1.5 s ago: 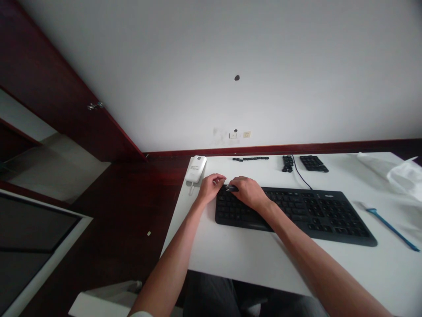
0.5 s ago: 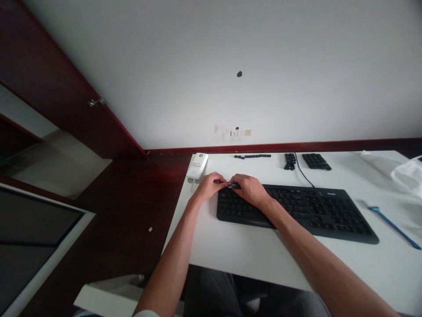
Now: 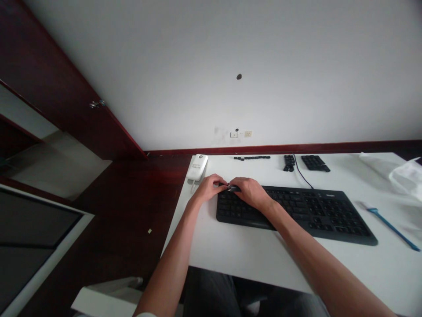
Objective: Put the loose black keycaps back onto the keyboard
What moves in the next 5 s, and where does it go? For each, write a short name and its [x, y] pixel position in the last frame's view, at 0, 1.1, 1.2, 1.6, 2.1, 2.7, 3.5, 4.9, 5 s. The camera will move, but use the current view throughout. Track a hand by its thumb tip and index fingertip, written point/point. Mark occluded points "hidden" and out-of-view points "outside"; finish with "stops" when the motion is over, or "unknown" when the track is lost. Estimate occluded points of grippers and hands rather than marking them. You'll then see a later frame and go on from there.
small black hand tool with metal end: [234, 188] [235, 185] [235, 185] [246, 181] [235, 190] [233, 194] [232, 195] [251, 188] [250, 188]
right hand: [235, 190]/[230, 189] [231, 187]/[229, 187] [231, 187]/[228, 187] [243, 182]/[237, 182] [238, 191]/[227, 187] [238, 195]/[227, 189] [238, 197]/[229, 190] [246, 187]/[243, 187] [245, 187]/[243, 187]

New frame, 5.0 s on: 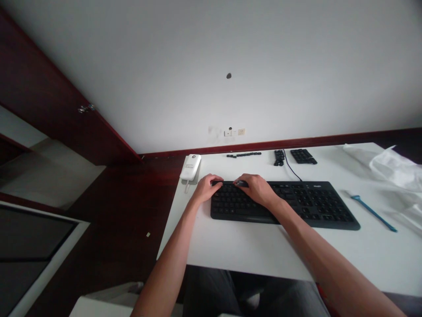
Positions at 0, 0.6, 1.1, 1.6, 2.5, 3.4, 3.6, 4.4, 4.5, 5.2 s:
small black hand tool with metal end: [242, 184] [242, 183] [242, 182] [236, 179] [233, 181] [236, 170] [231, 173] [229, 174] [228, 174] [235, 170]
right hand: [237, 183]/[235, 184] [237, 185]/[234, 184] [237, 184]/[232, 181] [230, 182]/[228, 182] [229, 184]/[228, 185] [230, 150]/[236, 163] [227, 155]/[229, 164] [218, 168]/[228, 177] [217, 169]/[227, 178] [232, 157]/[231, 159]

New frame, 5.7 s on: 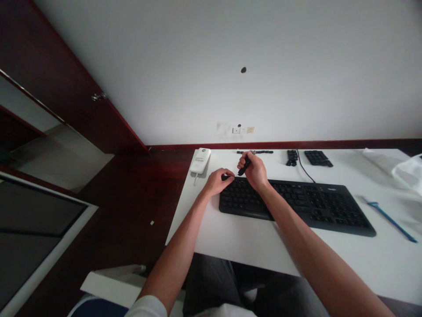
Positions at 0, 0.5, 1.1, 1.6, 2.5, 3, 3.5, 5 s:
small black hand tool with metal end: [246, 165] [248, 166] [239, 169] [238, 170] [236, 170] [258, 164] [277, 166] [277, 167]
right hand: [248, 151]/[245, 157] [239, 160]/[247, 168] [229, 166]/[236, 174] [229, 167]/[235, 177] [229, 168]/[235, 177] [250, 156]/[255, 167] [269, 155]/[275, 166] [268, 156]/[274, 165]

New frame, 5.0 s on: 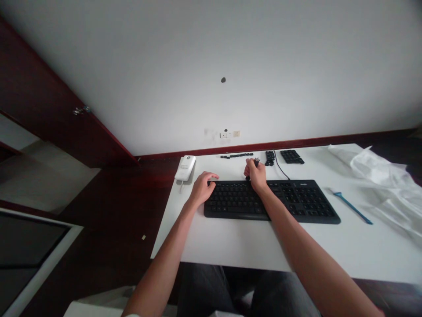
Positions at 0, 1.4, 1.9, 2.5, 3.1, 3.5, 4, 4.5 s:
left hand: [211, 183]/[219, 179] [234, 214]/[230, 199] [234, 213]/[230, 198] [234, 213]/[230, 197] [234, 215]/[230, 198] [235, 218]/[229, 198] [236, 219]/[230, 198] [211, 168]/[212, 171]

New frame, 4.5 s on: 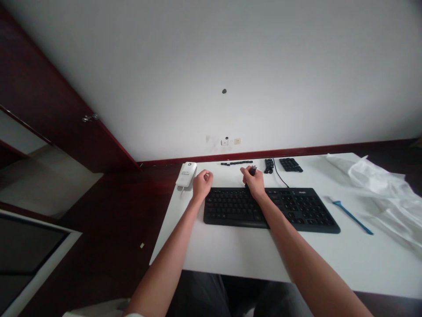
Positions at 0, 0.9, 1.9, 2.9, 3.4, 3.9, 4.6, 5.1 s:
small black hand tool with metal end: [252, 173] [230, 157] [235, 172] [233, 188] stops
black keycap: [222, 164] [222, 164] [225, 175] [224, 190] stops
left hand: [212, 175]/[213, 178] [209, 170]/[211, 172] [209, 170]/[210, 172] [222, 189]/[222, 188] stops
right hand: [242, 168]/[247, 176] [226, 163]/[226, 159] [226, 176]/[226, 175] [227, 190]/[225, 189] stops

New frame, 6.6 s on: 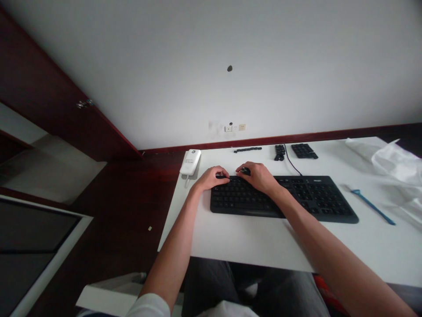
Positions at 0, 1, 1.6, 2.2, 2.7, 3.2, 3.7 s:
small black hand tool with metal end: [245, 171] [248, 173] [254, 172] [244, 164] [233, 164] [231, 165] [230, 167]
left hand: [229, 180]/[229, 179] [231, 177]/[230, 178] [229, 175]/[229, 175] [224, 167]/[224, 169] [222, 164]/[223, 167] [220, 163]/[221, 166] [223, 166]/[223, 167]
right hand: [238, 173]/[237, 172] [240, 177]/[238, 176] [245, 175]/[245, 176] [241, 145]/[241, 156] [223, 157]/[236, 166] [219, 162]/[230, 170] [221, 166]/[229, 176]

